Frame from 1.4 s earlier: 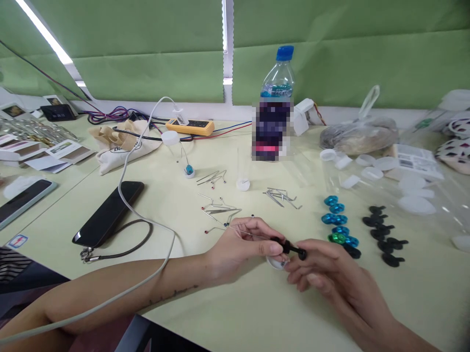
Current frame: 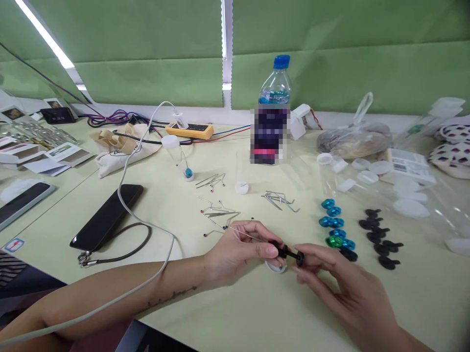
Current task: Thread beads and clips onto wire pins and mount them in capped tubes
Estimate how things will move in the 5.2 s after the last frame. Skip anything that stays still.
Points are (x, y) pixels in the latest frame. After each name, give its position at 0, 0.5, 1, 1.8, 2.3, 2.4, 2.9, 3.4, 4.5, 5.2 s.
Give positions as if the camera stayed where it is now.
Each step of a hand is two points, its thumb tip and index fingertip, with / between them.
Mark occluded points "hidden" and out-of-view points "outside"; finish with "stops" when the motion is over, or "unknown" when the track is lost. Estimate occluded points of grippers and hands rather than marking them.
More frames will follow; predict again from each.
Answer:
black bead figure with stand and wire pins: (283, 251) (287, 258) (287, 257) (281, 248) (285, 239) (285, 237) (282, 243) (272, 237) (272, 232) (275, 229)
left hand: (280, 251)/(276, 244) (284, 262)/(278, 250) (285, 263)/(278, 250) (279, 252)/(274, 243) (279, 239)/(274, 232) (279, 241)/(275, 232) (276, 240)/(274, 233) (268, 235)/(269, 230) (267, 231)/(266, 225) (270, 228)/(267, 226)
right hand: (302, 269)/(296, 253) (305, 274)/(293, 255) (304, 269)/(300, 262) (325, 276)/(300, 248) (330, 265)/(307, 237) (332, 265)/(308, 236) (316, 245)/(301, 225) (308, 244)/(292, 228) (308, 237)/(289, 228) (291, 242)/(289, 229)

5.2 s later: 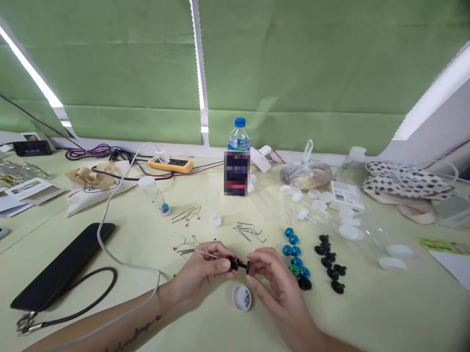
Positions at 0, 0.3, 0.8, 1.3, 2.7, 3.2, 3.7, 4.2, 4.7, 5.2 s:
left hand: (231, 264)/(230, 261) (232, 271)/(232, 263) (233, 271)/(233, 264) (236, 274)/(234, 267) (230, 260)/(230, 255) stops
right hand: (250, 276)/(247, 263) (250, 280)/(246, 271) (250, 283)/(247, 268) (248, 284)/(244, 273) (268, 278)/(246, 259) (270, 278)/(249, 260) (270, 276)/(247, 257) (276, 280)/(250, 258) (273, 275)/(249, 256) (272, 273)/(251, 251)

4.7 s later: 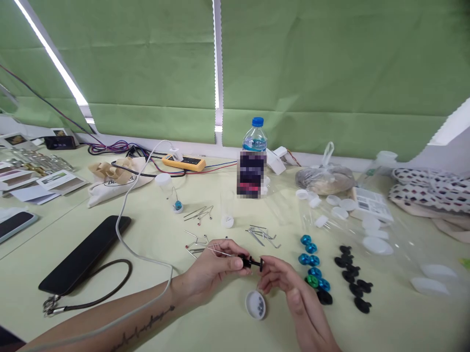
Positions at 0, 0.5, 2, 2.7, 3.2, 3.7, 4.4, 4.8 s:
black bead figure with stand and wire pins: (249, 261) (248, 260) (249, 273) (249, 269) (250, 267) stops
left hand: (245, 265)/(244, 257) (244, 263)/(243, 255) (246, 275)/(245, 267) (245, 269)/(244, 262) stops
right hand: (293, 285)/(265, 261) (292, 282)/(267, 255) (288, 286)/(263, 276) (286, 287)/(262, 270) (282, 287)/(267, 263) (275, 288)/(265, 266) (275, 287)/(264, 267) (276, 288)/(265, 261)

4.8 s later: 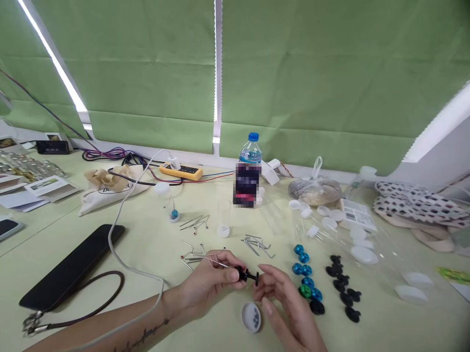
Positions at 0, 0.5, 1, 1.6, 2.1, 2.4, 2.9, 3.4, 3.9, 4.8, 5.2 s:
left hand: (241, 277)/(240, 269) (241, 276)/(239, 270) (241, 276)/(239, 268) (242, 274)/(240, 267) (241, 272)/(240, 266) (242, 277)/(241, 269) (247, 289)/(244, 277) (245, 284)/(242, 274) (243, 280)/(242, 273) stops
right hand: (271, 297)/(261, 270) (271, 297)/(259, 270) (269, 295)/(259, 268) (270, 290)/(266, 266) (269, 290)/(259, 269) (263, 290)/(257, 272) (260, 292)/(259, 285) (261, 290)/(261, 282) (276, 279)/(261, 277) (280, 280)/(260, 278) (283, 280)/(261, 271)

